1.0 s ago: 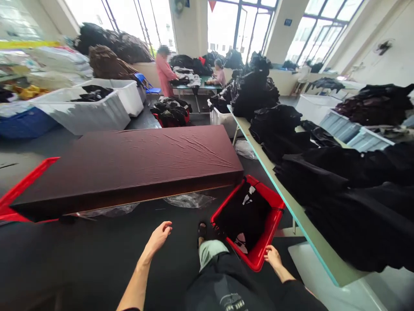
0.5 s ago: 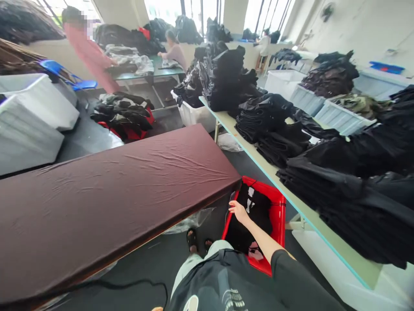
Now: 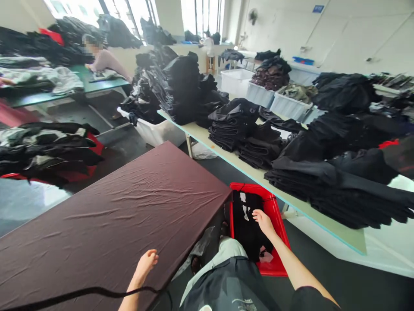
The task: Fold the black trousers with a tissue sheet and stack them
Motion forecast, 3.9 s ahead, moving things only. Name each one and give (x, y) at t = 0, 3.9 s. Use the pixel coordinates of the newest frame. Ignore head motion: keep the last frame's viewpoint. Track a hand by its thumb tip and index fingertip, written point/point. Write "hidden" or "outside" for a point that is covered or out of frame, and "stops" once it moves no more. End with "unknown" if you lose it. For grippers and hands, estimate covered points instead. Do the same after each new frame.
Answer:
left hand: (156, 253)/(159, 252) (185, 220)/(184, 221)
right hand: (258, 215)/(253, 213) (243, 165)/(243, 168)

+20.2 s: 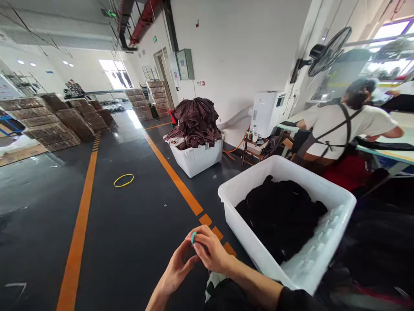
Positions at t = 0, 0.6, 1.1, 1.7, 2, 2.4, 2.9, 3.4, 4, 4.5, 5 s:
small teal brush with white bristles: (193, 238) (196, 152) (216, 130) (240, 118) (252, 121) (255, 128) hidden hidden hidden hidden hidden
left hand: (197, 256)/(199, 237) (198, 150)/(197, 154) (217, 127)/(215, 132) (239, 117)/(238, 119) (251, 119)/(251, 121) (255, 126)/(254, 128) (256, 123)/(257, 125) (231, 143)/(230, 146) unknown
right hand: (197, 243)/(186, 243) (201, 138)/(198, 143) (230, 137)/(229, 141) (250, 129)/(248, 132) (260, 144)/(259, 148) (258, 138)/(256, 142) (250, 139)/(249, 144) (219, 150)/(219, 154) (170, 188)/(170, 190) unknown

